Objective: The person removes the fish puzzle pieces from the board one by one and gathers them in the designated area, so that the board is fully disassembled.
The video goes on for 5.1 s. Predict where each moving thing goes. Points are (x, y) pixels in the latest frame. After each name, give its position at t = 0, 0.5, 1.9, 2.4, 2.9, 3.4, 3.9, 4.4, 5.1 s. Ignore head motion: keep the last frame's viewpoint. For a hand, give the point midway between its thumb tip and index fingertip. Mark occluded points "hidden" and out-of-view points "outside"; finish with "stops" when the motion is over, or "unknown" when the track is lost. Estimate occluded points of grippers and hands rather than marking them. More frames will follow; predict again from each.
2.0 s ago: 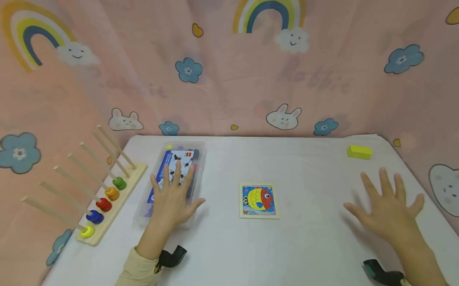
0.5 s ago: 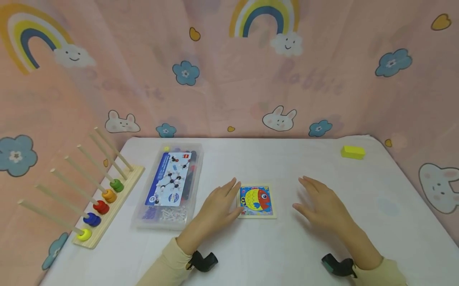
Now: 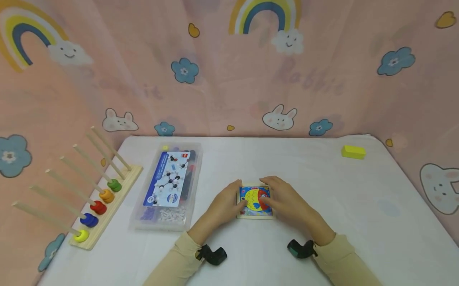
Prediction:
blue corner puzzle piece with yellow patch: (246, 191) (246, 191) (245, 191) (245, 190) (252, 188) (280, 178) (291, 176) stops
right hand: (266, 189) (253, 191) (252, 190) (252, 188) (259, 185) (287, 174) (299, 173) stops

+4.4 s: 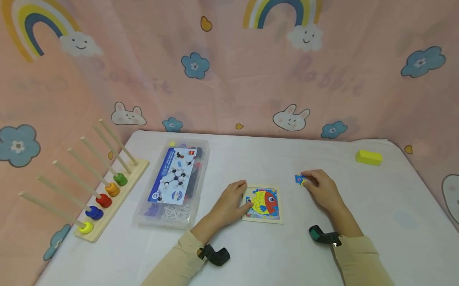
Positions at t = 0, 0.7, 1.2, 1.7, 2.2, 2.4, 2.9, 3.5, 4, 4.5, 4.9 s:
right hand: (310, 177) (310, 176) (305, 176) (287, 181) (268, 190) (267, 192) (265, 194) (266, 194) (267, 191) stops

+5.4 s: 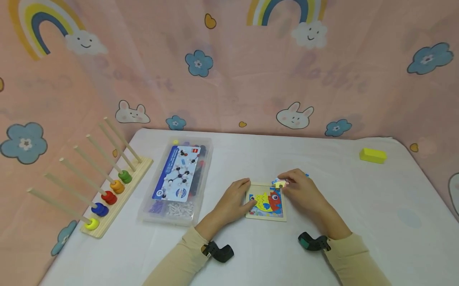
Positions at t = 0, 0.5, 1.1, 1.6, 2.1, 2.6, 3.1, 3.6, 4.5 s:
yellow, red and blue edge puzzle piece: (280, 184) (302, 179) (321, 177) stops
right hand: (286, 182) (308, 177) (327, 175) (330, 177) (330, 178) (331, 177) (331, 173) (307, 177) (278, 192)

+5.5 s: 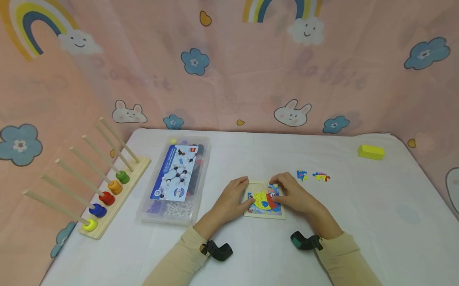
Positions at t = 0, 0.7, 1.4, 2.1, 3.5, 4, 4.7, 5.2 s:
blue and red corner puzzle piece: (273, 189) (274, 189) (278, 186) (310, 178) (339, 179) stops
right hand: (276, 190) (278, 187) (283, 184) (317, 175) (347, 176) (345, 173) (320, 174) (289, 184)

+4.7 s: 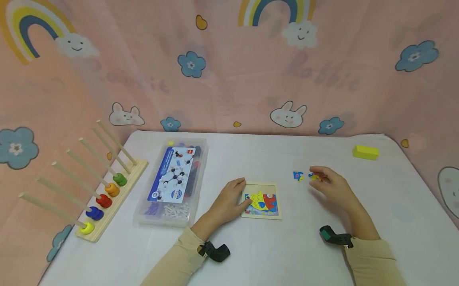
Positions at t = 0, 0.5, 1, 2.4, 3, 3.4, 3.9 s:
yellow and blue fish-tail puzzle piece: (251, 199) (251, 199) (251, 199) (250, 199) (250, 199) (254, 196) (269, 191)
right hand: (315, 174) (285, 184) (259, 197) (254, 197) (254, 197) (257, 194) (271, 190)

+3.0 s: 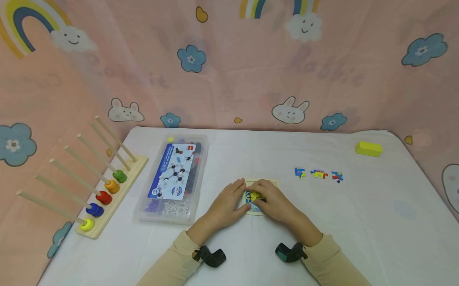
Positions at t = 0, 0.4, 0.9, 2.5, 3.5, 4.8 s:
yellow and blue fish-tail puzzle piece: (251, 196) (255, 194) (270, 189) (303, 188) stops
right hand: (255, 194) (258, 192) (273, 188) (305, 187) (299, 187) (266, 192)

